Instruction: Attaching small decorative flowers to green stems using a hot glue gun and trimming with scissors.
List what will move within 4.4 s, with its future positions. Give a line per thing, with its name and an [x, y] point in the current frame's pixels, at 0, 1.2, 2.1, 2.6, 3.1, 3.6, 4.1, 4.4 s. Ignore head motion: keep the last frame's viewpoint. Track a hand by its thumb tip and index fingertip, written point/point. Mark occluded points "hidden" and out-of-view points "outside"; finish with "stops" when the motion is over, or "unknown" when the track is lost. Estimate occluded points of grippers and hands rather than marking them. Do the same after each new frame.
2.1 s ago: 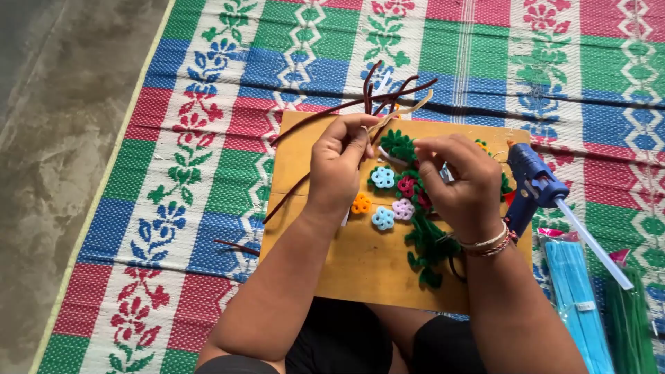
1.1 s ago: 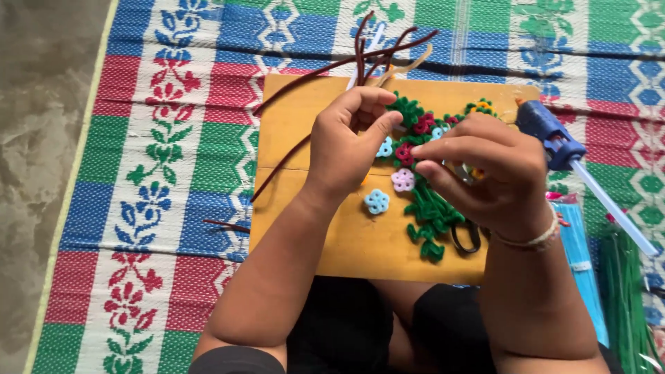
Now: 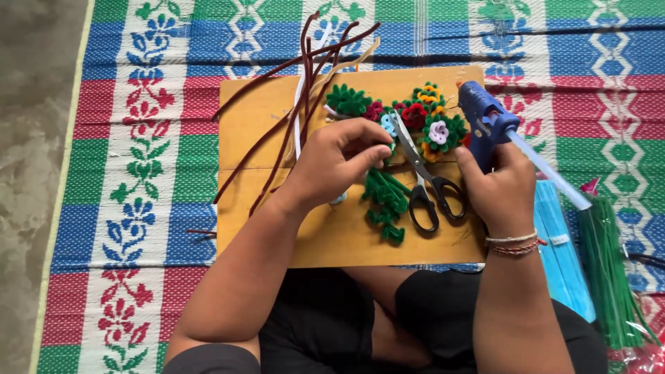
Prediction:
blue hot glue gun: [485, 118] [444, 169] [447, 169] [448, 170] [509, 116] [492, 118] [489, 109] [489, 109]
small green pipe-cleaner leaf: [389, 152] [385, 137] [383, 142] [383, 141] [377, 133] [370, 116] [386, 152] [387, 186]
left hand: [384, 152]/[391, 142] [376, 141]/[379, 130] [376, 148]/[377, 142] [375, 145]/[376, 139] [368, 142]/[371, 130] [363, 124]/[364, 112] [378, 164]/[381, 159] [388, 192]/[390, 193]
right hand: [463, 152]/[477, 151] [442, 193]/[445, 186] [450, 194]/[450, 174] [451, 196]/[451, 180] [494, 150]/[495, 127] [468, 147]/[489, 152] [451, 189]/[464, 197] [396, 191]/[398, 191]

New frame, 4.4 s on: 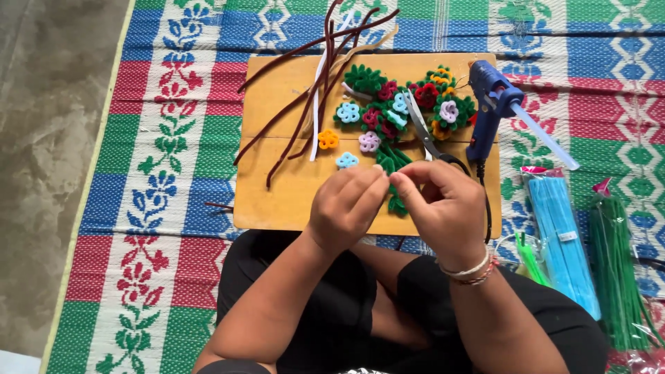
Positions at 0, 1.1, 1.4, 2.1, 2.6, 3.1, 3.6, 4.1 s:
light blue pipe-cleaner flower: [347, 161] [360, 168] [360, 166] [365, 167] [369, 168] [374, 178] stops
left hand: [389, 174]/[391, 175] [361, 171]/[366, 160] [358, 170]/[355, 153] [362, 171]/[369, 156] [366, 173]/[364, 159] [370, 177]/[371, 163] [371, 179]/[374, 165] [372, 181]/[376, 166]
right hand: [398, 176]/[400, 176] [398, 166]/[395, 163] [390, 174]/[388, 169] [398, 170]/[389, 166] [400, 167]/[391, 165] [393, 169]/[383, 166] [384, 177]/[378, 173] [386, 178]/[379, 173]

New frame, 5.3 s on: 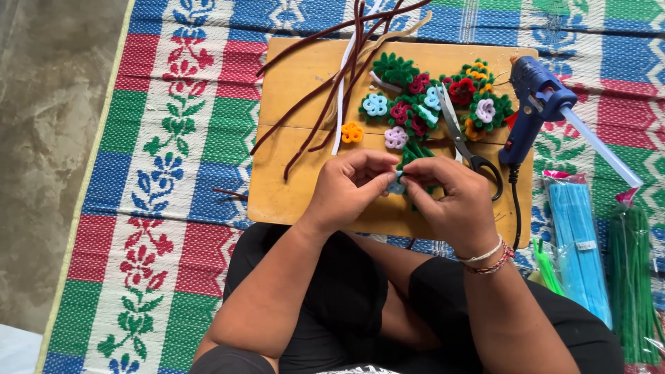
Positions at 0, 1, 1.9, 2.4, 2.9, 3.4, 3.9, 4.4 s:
blue hot glue gun: [538, 95] [538, 95] [538, 95] [538, 95] [538, 95] [538, 95] [540, 101] [517, 149]
light blue pipe-cleaner flower: [396, 182] [376, 163] stops
small green pipe-cleaner leaf: [401, 171] [375, 151] stops
small green pipe-cleaner leaf: hidden hidden hidden [406, 177] [401, 175] [395, 172] [406, 180] [394, 163]
left hand: [395, 177]/[397, 161] [375, 171]/[385, 152] [378, 166]/[392, 163] [399, 182]/[404, 177] [394, 176]/[404, 175] [390, 179]/[391, 177] [399, 190]/[397, 185] [384, 175]/[385, 168]
right hand: [406, 178]/[406, 169] [414, 183]/[414, 174] [404, 189]/[407, 185] [411, 176]/[408, 174] [408, 182]/[396, 181] [534, 162]/[554, 175] [512, 137]/[525, 134] [511, 191]/[503, 174]

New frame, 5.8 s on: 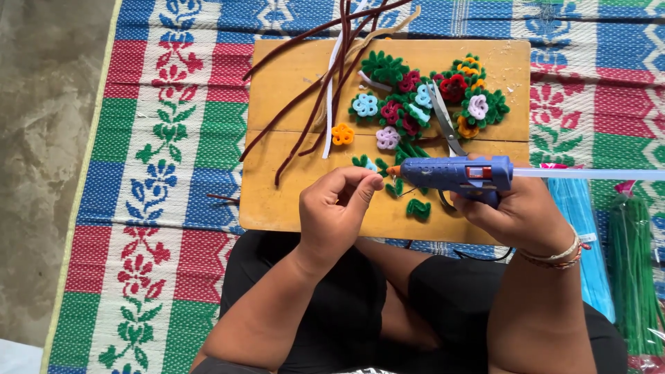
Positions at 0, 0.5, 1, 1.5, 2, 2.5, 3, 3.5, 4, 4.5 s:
blue hot glue gun: [460, 175] [461, 175] [462, 170] [555, 96] [541, 96] stops
light blue pipe-cleaner flower: [369, 166] [369, 166] [369, 166] [369, 166] [369, 166] [369, 166] [369, 166] [369, 166] [375, 176] [382, 178]
small green pipe-cleaner leaf: [359, 161] [359, 161] [359, 161] [359, 161] [359, 161] [359, 161] [359, 161] [367, 165] [372, 168] [388, 174]
small green pipe-cleaner leaf: [381, 167] [382, 167] [380, 165] [375, 162] [376, 165] [383, 167] [405, 187] [429, 174] [415, 176] [403, 184]
left hand: [379, 181]/[377, 180] [379, 181]/[377, 180] [370, 180]/[372, 179] [367, 177]/[367, 174] [369, 178]/[368, 177] [380, 180]/[376, 178] [395, 204]/[401, 186] [366, 165]/[369, 157] [368, 182]/[364, 167] [372, 182]/[378, 173]
right hand: [466, 206]/[460, 193] [468, 208]/[461, 194] [466, 204]/[462, 192] [521, 125]/[529, 116] [502, 135]/[529, 139] [484, 180]/[495, 182] [418, 196]/[420, 193] [439, 177]/[437, 173] [427, 177]/[423, 173] [416, 186]/[409, 185]

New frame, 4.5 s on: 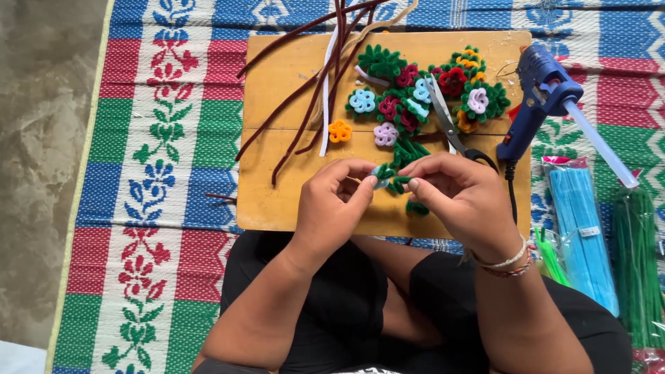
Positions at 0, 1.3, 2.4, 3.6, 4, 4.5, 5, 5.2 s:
blue hot glue gun: [545, 85] [545, 85] [545, 85] [563, 88] [594, 94] [502, 167] [462, 182] [460, 181]
light blue pipe-cleaner flower: [379, 177] [385, 191] [362, 173] [353, 169] stops
small green pipe-cleaner leaf: [386, 171] [392, 180] [367, 164] [358, 158] stops
small green pipe-cleaner leaf: [401, 182] [396, 192] [372, 173] [363, 168] stops
small green pipe-cleaner leaf: [393, 186] [393, 186] [393, 186] [407, 197] [413, 206] [382, 170] stops
left hand: [370, 180]/[376, 170] [379, 184]/[386, 171] [354, 174]/[356, 166] [399, 214]/[403, 201] [411, 219]/[406, 219] [373, 183]/[366, 171] stops
right hand: [415, 183]/[408, 183] [412, 192]/[406, 192] [436, 173]/[436, 172] [530, 111]/[532, 107] [550, 129]/[550, 106] [488, 201]/[485, 183] [460, 213]/[453, 207] [461, 212]/[454, 205]

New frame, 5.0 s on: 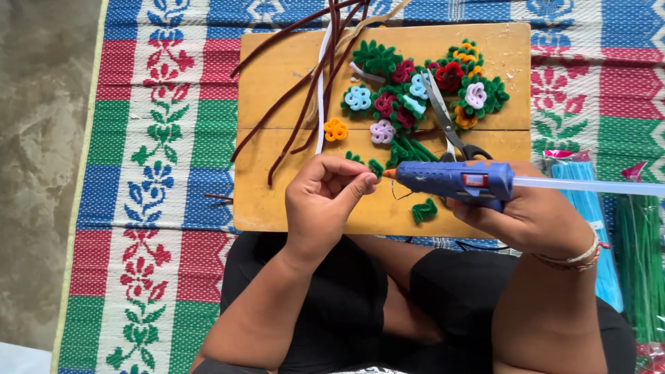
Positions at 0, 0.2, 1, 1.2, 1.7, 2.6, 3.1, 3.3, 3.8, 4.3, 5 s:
blue hot glue gun: [458, 182] [457, 181] [455, 180] [456, 179] [566, 96] [552, 77] stops
light blue pipe-cleaner flower: [349, 169] [349, 169] [349, 169] [349, 169] [349, 169] [349, 169] [349, 169] [349, 169] [349, 169] [353, 171] [373, 169]
small green pipe-cleaner leaf: [353, 158] [353, 158] [353, 158] [353, 158] [353, 158] [353, 158] [353, 158] [353, 158] [353, 158] [359, 165] [368, 156]
small green pipe-cleaner leaf: [359, 168] [359, 168] [359, 168] [359, 168] [359, 168] [359, 168] [359, 168] [359, 168] [359, 168] [364, 173] [380, 161]
small green pipe-cleaner leaf: [375, 168] [376, 167] [378, 169] [378, 168] [368, 169] [378, 168] [408, 195] [408, 199] [434, 190] [435, 189] [401, 185]
left hand: [371, 182]/[359, 173] [371, 182]/[359, 173] [370, 184]/[356, 179] [370, 183]/[354, 180] [367, 182]/[348, 178] [370, 185]/[353, 181] [397, 215]/[406, 204] [396, 216]/[403, 205] [333, 162]/[339, 144] [346, 182]/[352, 155] [360, 178]/[357, 172]
right hand: [459, 212]/[453, 206] [460, 210]/[454, 204] [461, 212]/[458, 205] [464, 213]/[459, 206] [504, 169]/[512, 170] [510, 177]/[524, 175] [421, 201]/[410, 187] [422, 204]/[415, 194] [452, 199]/[450, 188] [449, 204]/[454, 186] [415, 194]/[416, 182]

